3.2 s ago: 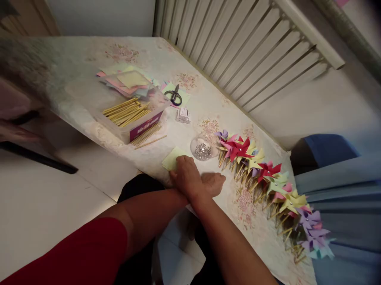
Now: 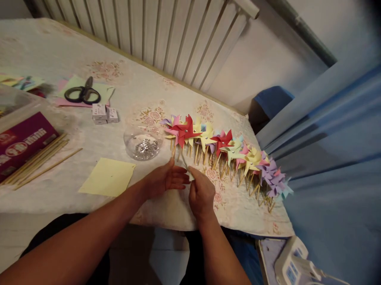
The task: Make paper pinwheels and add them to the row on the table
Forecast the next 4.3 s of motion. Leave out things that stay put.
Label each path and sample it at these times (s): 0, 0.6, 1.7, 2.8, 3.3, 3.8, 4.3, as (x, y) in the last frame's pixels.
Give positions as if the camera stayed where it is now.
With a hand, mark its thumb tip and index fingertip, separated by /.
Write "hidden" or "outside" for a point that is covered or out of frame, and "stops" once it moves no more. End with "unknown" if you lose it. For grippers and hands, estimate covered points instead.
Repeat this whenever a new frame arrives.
light green paper square (pinwheel head): (186, 167) (178, 164) (180, 165) (178, 161) stops
left hand: (176, 157)/(185, 172) (172, 155)/(182, 156) (177, 167)/(180, 162) (176, 164)/(180, 155) (180, 167)/(180, 162) (180, 169)/(179, 165) (179, 168)/(179, 160)
right hand: (195, 181)/(187, 168) (193, 178)/(189, 170) (199, 172)/(198, 171) (181, 174)/(180, 170) (184, 170)/(183, 175) (183, 170)/(183, 175) (200, 165)/(198, 169)

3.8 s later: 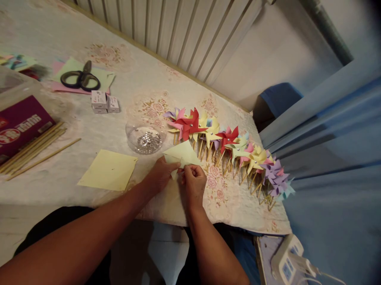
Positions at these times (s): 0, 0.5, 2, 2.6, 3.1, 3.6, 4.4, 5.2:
light green paper square (pinwheel head): (182, 158) (182, 156) (193, 163) (187, 163) (180, 158) (182, 157) (185, 158) (186, 159)
left hand: (184, 165)/(183, 161) (183, 163)/(183, 155) (191, 171)/(191, 169) (188, 167)/(189, 167) (181, 159)/(181, 161) (182, 161)/(182, 164) (184, 163)/(183, 168) (186, 166)/(183, 171)
right hand: (187, 166)/(186, 171) (205, 161)/(202, 165) (193, 165)/(196, 160) (188, 165)/(191, 160) (199, 169)/(199, 165) (185, 171)/(185, 169) (187, 167)/(186, 173) (188, 166)/(188, 175)

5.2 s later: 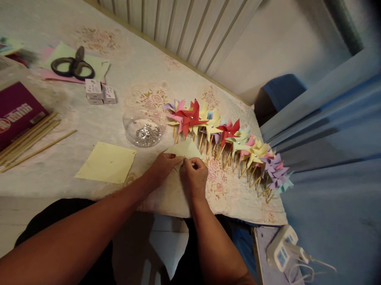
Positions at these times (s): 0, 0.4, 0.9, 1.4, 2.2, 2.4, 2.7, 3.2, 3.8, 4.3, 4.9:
light green paper square (pinwheel head): (185, 152) (185, 153) (185, 153) (191, 164) (192, 163) (195, 159) (197, 157) (189, 157) (182, 151) (182, 150) (185, 152)
left hand: (185, 159)/(182, 164) (187, 160)/(184, 164) (184, 158)/(183, 164) (186, 170)/(185, 173) (187, 164)/(186, 165) (184, 152)/(187, 154) (189, 161)/(191, 160) (188, 160)/(189, 161) (181, 153)/(180, 153) (179, 152)/(179, 153) (184, 158)/(181, 160)
right hand: (187, 159)/(187, 167) (187, 159)/(187, 167) (197, 157)/(197, 161) (189, 167)/(188, 164) (189, 165)/(188, 161) (193, 160)/(193, 154) (196, 157)/(197, 151) unknown

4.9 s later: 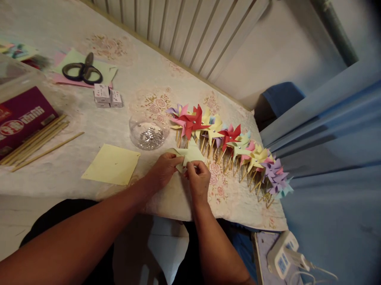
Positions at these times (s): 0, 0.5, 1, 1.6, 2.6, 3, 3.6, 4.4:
light green paper square (pinwheel head): (188, 155) (189, 156) (188, 157) (187, 157) (191, 171) (192, 169) (195, 161) (186, 158)
left hand: (187, 161)/(185, 163) (187, 161)/(184, 162) (187, 161)/(184, 162) (186, 160)/(185, 162) (186, 174)/(188, 174) (190, 167)/(188, 169) (193, 164)/(194, 164) (187, 160)/(189, 159)
right hand: (189, 163)/(188, 168) (189, 163)/(189, 169) (189, 164)/(189, 169) (197, 161)/(197, 164) (189, 171)/(190, 170) (191, 169)/(194, 169) (194, 161)/(196, 160) (197, 160)/(197, 159)

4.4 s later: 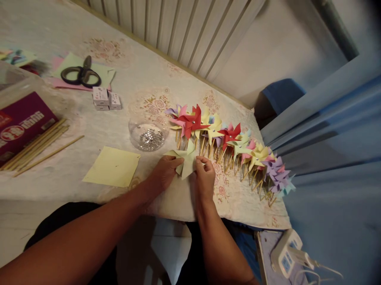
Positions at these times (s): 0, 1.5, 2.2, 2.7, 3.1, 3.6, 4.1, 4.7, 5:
left hand: (187, 161)/(189, 159) (186, 158)/(183, 162) (187, 161)/(187, 162) (187, 160)/(184, 164) (186, 159)/(183, 163) (185, 160)/(182, 163) (187, 161)/(184, 163) (186, 161)/(185, 165) (186, 161)/(183, 166)
right hand: (197, 160)/(197, 160) (188, 163)/(187, 168) stops

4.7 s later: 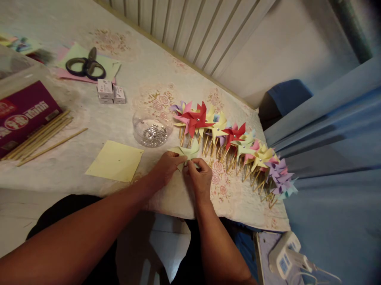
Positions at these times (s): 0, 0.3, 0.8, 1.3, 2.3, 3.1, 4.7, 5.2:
right hand: (190, 162)/(188, 166) (190, 162)/(188, 166) (190, 162)/(188, 166) (189, 162)/(187, 165) (191, 161)/(190, 168) (195, 160)/(195, 165) (154, 128)/(150, 132) (147, 126)/(146, 129)

